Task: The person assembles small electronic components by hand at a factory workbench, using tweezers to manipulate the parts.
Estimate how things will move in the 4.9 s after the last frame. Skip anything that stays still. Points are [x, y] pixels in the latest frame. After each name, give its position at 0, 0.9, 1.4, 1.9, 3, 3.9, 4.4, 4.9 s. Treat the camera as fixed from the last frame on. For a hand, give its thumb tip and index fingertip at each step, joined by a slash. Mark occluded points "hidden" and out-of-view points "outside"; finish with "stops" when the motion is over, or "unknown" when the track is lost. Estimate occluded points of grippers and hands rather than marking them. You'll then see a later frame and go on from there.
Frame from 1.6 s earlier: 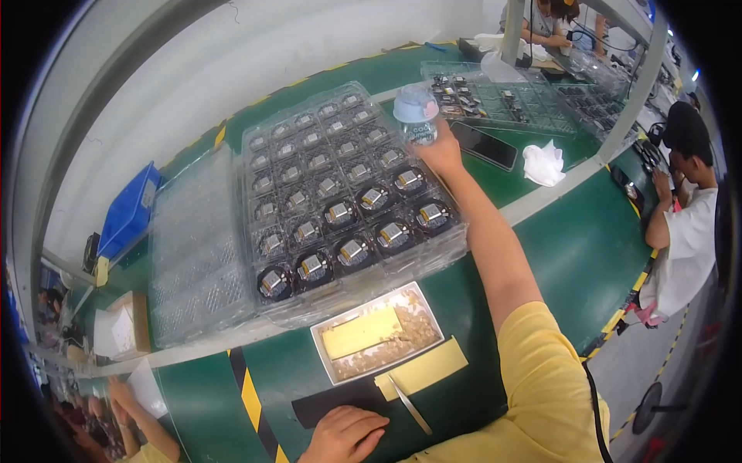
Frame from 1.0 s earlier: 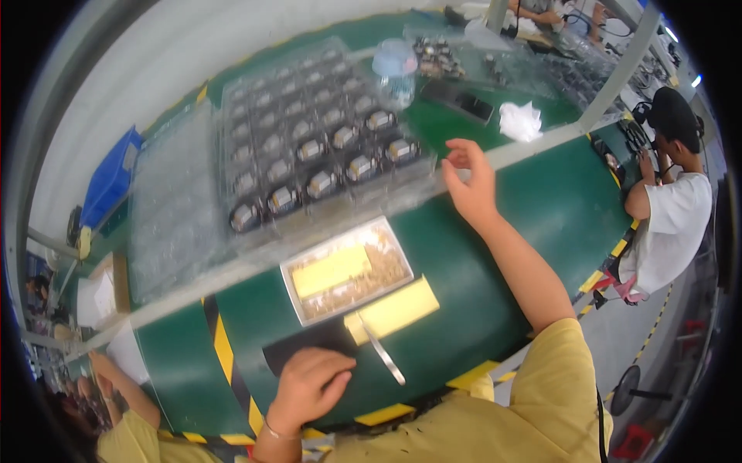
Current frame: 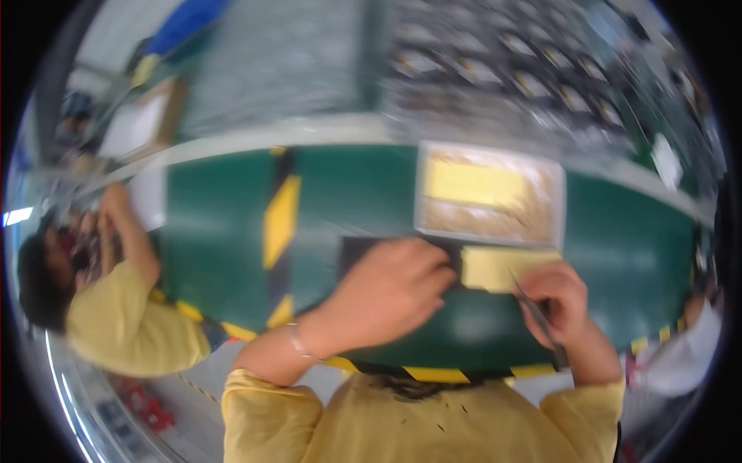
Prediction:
metal tweezers: [540, 322] [543, 289] [549, 285] [548, 283] [586, 295] [518, 319] [517, 321] [516, 328]
black open smartwatch case: hidden hidden hidden [194, 193] [323, 220] [448, 300] [447, 299] [451, 306]
left hand: [432, 305]/[448, 276] [445, 299]/[456, 276] [447, 298]/[455, 277] [384, 209]/[380, 194] [344, 169]/[359, 151] [447, 277]/[462, 249] [465, 301]/[478, 279] [466, 303]/[480, 286]
right hand: [528, 298]/[530, 294] [529, 287]/[531, 278] [531, 282]/[533, 272] [532, 280]/[539, 265] [578, 267]/[562, 269] [482, 310]/[485, 295] [474, 308]/[479, 298] [483, 312]/[480, 302]

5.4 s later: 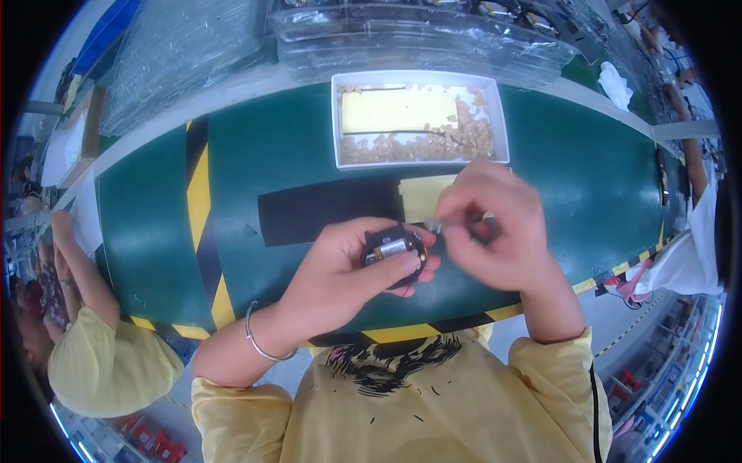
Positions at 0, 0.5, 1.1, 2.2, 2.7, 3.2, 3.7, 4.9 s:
metal tweezers: [480, 228] [581, 157] [557, 182] [562, 184] [575, 189] [512, 219] [510, 230] [500, 296]
black open smartwatch case: [394, 253] [376, 227] [462, 257] [473, 227] [486, 202] [406, 240] [413, 250] [402, 250]
left hand: [414, 253]/[428, 241] [380, 233]/[388, 213] [457, 260]/[474, 246] [480, 226]/[489, 213] [488, 212]/[487, 183] [411, 254]/[420, 214] [424, 261]/[437, 231] [411, 253]/[416, 222]
right hand: [453, 211]/[449, 207] [557, 151]/[542, 156] [531, 186]/[535, 173] [539, 187]/[547, 181] [572, 197]/[570, 184] [500, 232]/[506, 212] [502, 249]/[508, 222] [473, 291]/[493, 293]

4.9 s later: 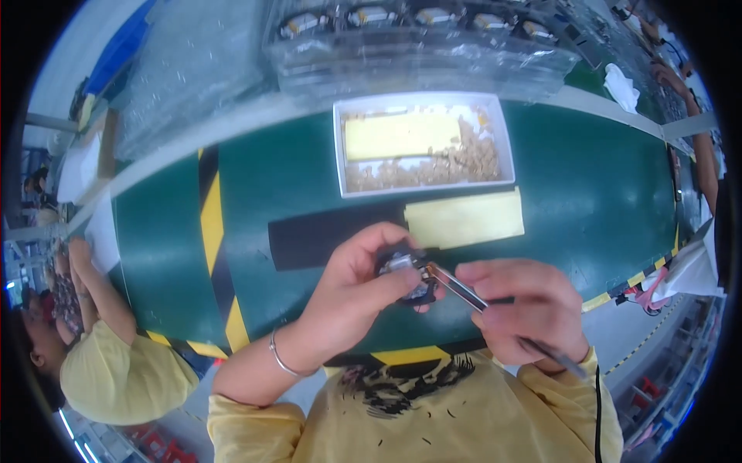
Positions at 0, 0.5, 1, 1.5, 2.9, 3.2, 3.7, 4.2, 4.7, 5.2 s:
metal tweezers: [504, 321] [520, 205] [497, 189] [477, 175] [449, 295] [449, 294] [449, 302] [449, 300] [457, 308] [457, 311]
black open smartwatch case: [406, 275] [354, 214] [333, 187] [374, 211] [395, 266] [395, 266] [393, 265] [393, 266] [399, 272] [400, 277]
left hand: [416, 277]/[422, 246] [362, 201]/[370, 178] [337, 169]/[341, 144] [383, 195]/[394, 187] [401, 254]/[421, 242] [401, 254]/[420, 241] [403, 253]/[421, 244] [404, 254]/[422, 245] [401, 261]/[426, 245] [398, 267]/[425, 248]
right hand: [478, 315]/[496, 319] [481, 206]/[491, 194] [434, 183]/[437, 162] [449, 184]/[454, 168] [452, 291]/[461, 307] [450, 291]/[455, 305] [444, 300]/[458, 313] [446, 297]/[458, 309] [450, 306]/[466, 317] [449, 308]/[465, 320]

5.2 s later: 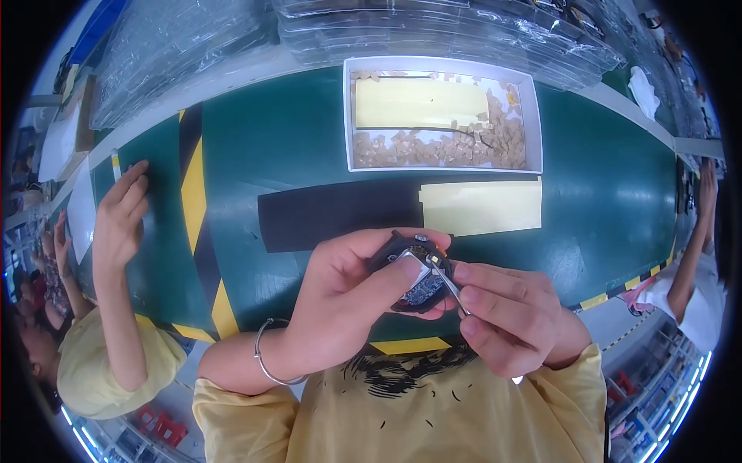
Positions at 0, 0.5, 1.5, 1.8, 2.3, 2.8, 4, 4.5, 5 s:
metal tweezers: [470, 313] [497, 316] [498, 312] [502, 311] [511, 304] [549, 269] [518, 254] [543, 257] [510, 288]
black open smartwatch case: [412, 273] [415, 272] [414, 270] [408, 270] [407, 264] outside outside outside hidden
black open smartwatch case: hidden [133, 178] [133, 178] [133, 178] [133, 178] [133, 178] [132, 184] [357, 239] [400, 259]
left hand: [412, 263]/[441, 241] [416, 273]/[441, 246] [414, 277]/[433, 228] [409, 264]/[431, 223] [409, 261]/[432, 218] outside [157, 185]/[139, 149] [350, 175]/[392, 161] [404, 254]/[419, 197]
right hand: [462, 308]/[479, 323] [467, 299]/[489, 311] [470, 293]/[493, 301] [476, 301]/[491, 305] [485, 291]/[500, 298] [512, 279]/[526, 269] [490, 260]/[497, 243] [518, 265]/[526, 238] [474, 291]/[489, 273]

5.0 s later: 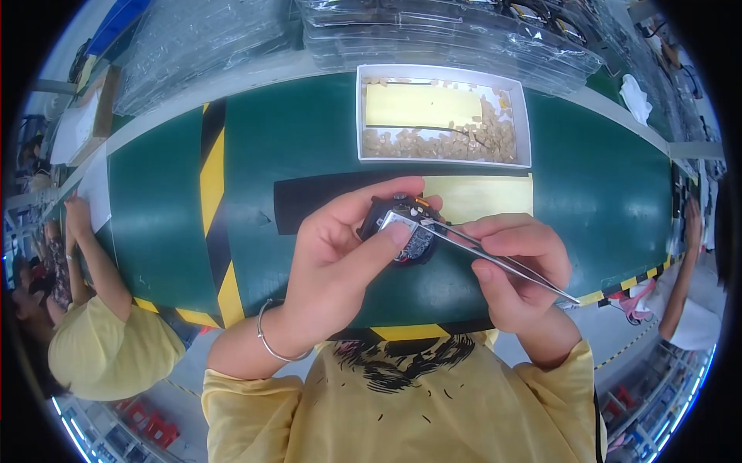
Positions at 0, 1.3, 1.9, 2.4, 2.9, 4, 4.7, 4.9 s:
metal tweezers: [501, 262] [492, 272] [492, 265] [539, 180] [596, 187] [575, 193] stops
black open smartwatch case: [401, 229] [420, 245] [419, 250] [420, 256] [403, 247] [422, 252] [484, 212] [485, 210]
left hand: [404, 229]/[418, 183] [431, 252]/[443, 212] [433, 254]/[444, 215] [433, 262]/[449, 231] [412, 254]/[429, 219] [420, 248]/[444, 212] [489, 217]/[498, 198] [490, 215]/[498, 194]
right hand: [468, 267]/[480, 245] [451, 252]/[452, 237] [453, 258]/[452, 251] [521, 165]/[523, 156] [599, 176]/[572, 173] [549, 184]/[555, 182] stops

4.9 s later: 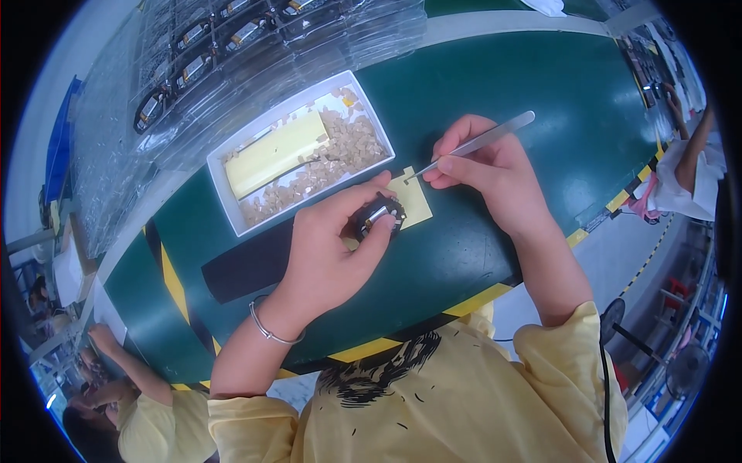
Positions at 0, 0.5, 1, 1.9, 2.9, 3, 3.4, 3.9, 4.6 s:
metal tweezers: [471, 146] [422, 192] [362, 234] [369, 244] [365, 246] [366, 248] [374, 276] [371, 320] [349, 303]
black open smartwatch case: [377, 219] [315, 251] [296, 275] [296, 287] [293, 289] [293, 288] [294, 285] stops
left hand: [385, 221]/[386, 195] [320, 253]/[322, 216] [302, 280]/[291, 242] [298, 290]/[305, 265] [300, 294]/[303, 262] [299, 293]/[303, 263] [300, 292]/[301, 259] [294, 281]/[294, 253] [282, 271]/[306, 255]
right hand: [442, 161]/[444, 150] [391, 210]/[399, 184] [354, 242]/[363, 221] [355, 260]/[369, 236] [351, 264]/[370, 238] [350, 264]/[370, 239] [355, 300]/[366, 276] [351, 309]/[344, 318] [357, 296]/[343, 315]

